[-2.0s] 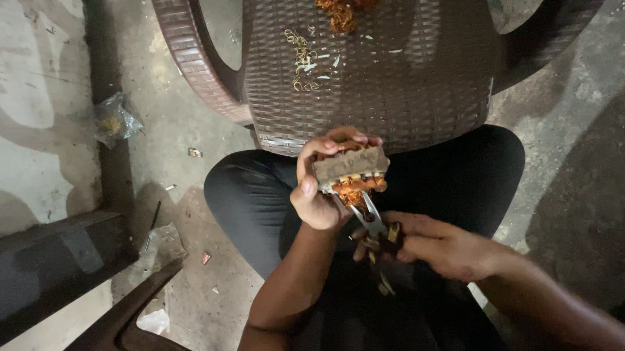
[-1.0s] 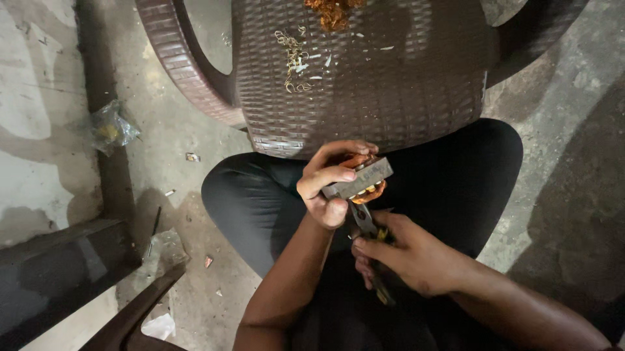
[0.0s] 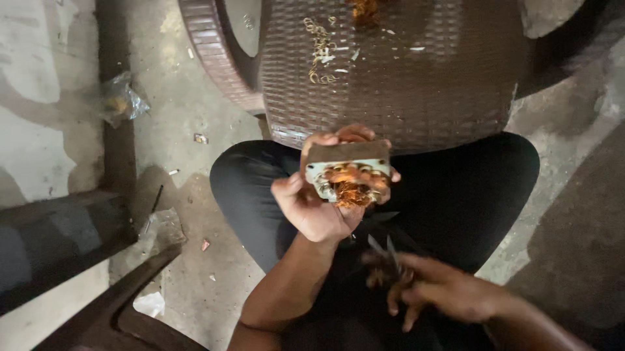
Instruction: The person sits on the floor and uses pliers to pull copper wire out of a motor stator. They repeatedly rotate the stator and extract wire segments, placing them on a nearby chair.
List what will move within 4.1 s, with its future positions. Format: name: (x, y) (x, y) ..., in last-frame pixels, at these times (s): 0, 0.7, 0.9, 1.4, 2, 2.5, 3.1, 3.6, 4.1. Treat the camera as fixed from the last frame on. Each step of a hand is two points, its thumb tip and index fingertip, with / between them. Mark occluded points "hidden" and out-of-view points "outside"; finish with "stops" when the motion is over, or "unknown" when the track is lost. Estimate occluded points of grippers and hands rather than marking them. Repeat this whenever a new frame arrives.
motor stator with copper windings: (349, 173) (368, 202) (373, 216) (392, 178) (352, 168) (355, 188) (368, 206) (367, 202) (374, 200)
long-nose pliers with black and yellow handles: (396, 270) (493, 212) (426, 212) (458, 199) (439, 223) (417, 269) (473, 202) (485, 193) (455, 191)
left hand: (294, 172)/(334, 146) (292, 148)/(402, 154) (315, 146)/(406, 150) (318, 201)/(382, 127) (287, 143)/(364, 115) (286, 139)/(379, 140) (317, 153)/(394, 147) (315, 152)/(387, 147) (320, 150)/(389, 145)
right hand: (405, 303)/(365, 258) (419, 260)/(455, 185) (389, 261)/(409, 183) (383, 222)/(448, 167) (433, 246)/(410, 210) (411, 295)/(391, 246) (475, 201)/(484, 160) (486, 187)/(505, 152) (467, 203)/(449, 157)

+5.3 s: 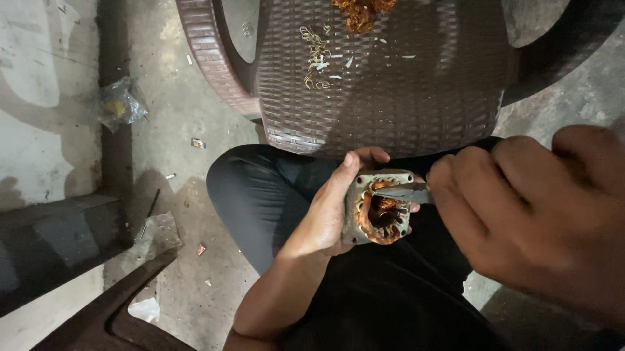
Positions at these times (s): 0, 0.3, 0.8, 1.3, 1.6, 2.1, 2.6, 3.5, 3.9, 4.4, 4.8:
motor stator with copper windings: (379, 207) (384, 208) (385, 201) (350, 182) (342, 183) (340, 188) (358, 203) (362, 211) stops
long-nose pliers with black and yellow handles: (418, 194) (430, 195) (423, 191) (498, 184) (558, 140) (537, 165) (427, 253) (428, 256) stops
left hand: (348, 153)/(388, 159) (359, 156)/(392, 160) (361, 152)/(394, 156) (319, 139)/(362, 145) (310, 136)/(354, 145) (305, 145)/(347, 149) (327, 178)/(360, 167) (348, 192)/(369, 182) (346, 192)/(370, 177) (348, 196)/(366, 185) (348, 193)/(371, 180)
right hand: (451, 187)/(471, 167) (470, 185)/(477, 163) (478, 178)/(500, 177) (512, 190)/(521, 159) (495, 178)/(498, 155) (485, 173)/(483, 155) (440, 284)/(432, 263) (445, 290)/(429, 268) (439, 294)/(426, 276) (438, 293)/(423, 278) (432, 292)/(421, 277)

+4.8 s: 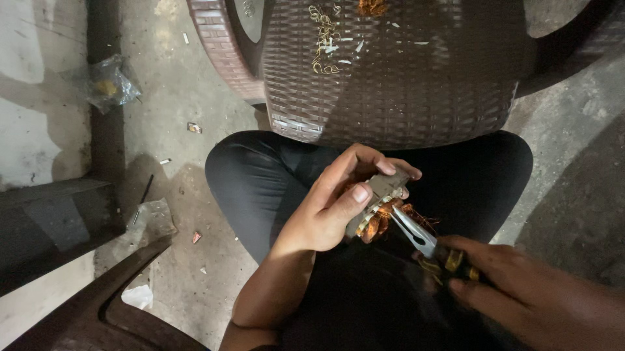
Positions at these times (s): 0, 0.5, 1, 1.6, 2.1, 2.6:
motor stator with copper windings: (379, 205) (384, 200) (392, 201) (372, 187) (372, 195) (373, 213)
long-nose pliers with black and yellow handles: (437, 253) (432, 252) (436, 245) (432, 252) (434, 254) (430, 271)
left hand: (369, 186)/(391, 172) (377, 208)/(406, 173) (385, 196)/(405, 174) (349, 178)/(376, 158) (360, 206)/(389, 174) (364, 240)/(398, 207)
right hand: (446, 288)/(432, 271) (424, 288)/(446, 256) (419, 274)/(431, 262) (440, 284)/(436, 250) (458, 289)/(429, 273) (454, 291)/(435, 297)

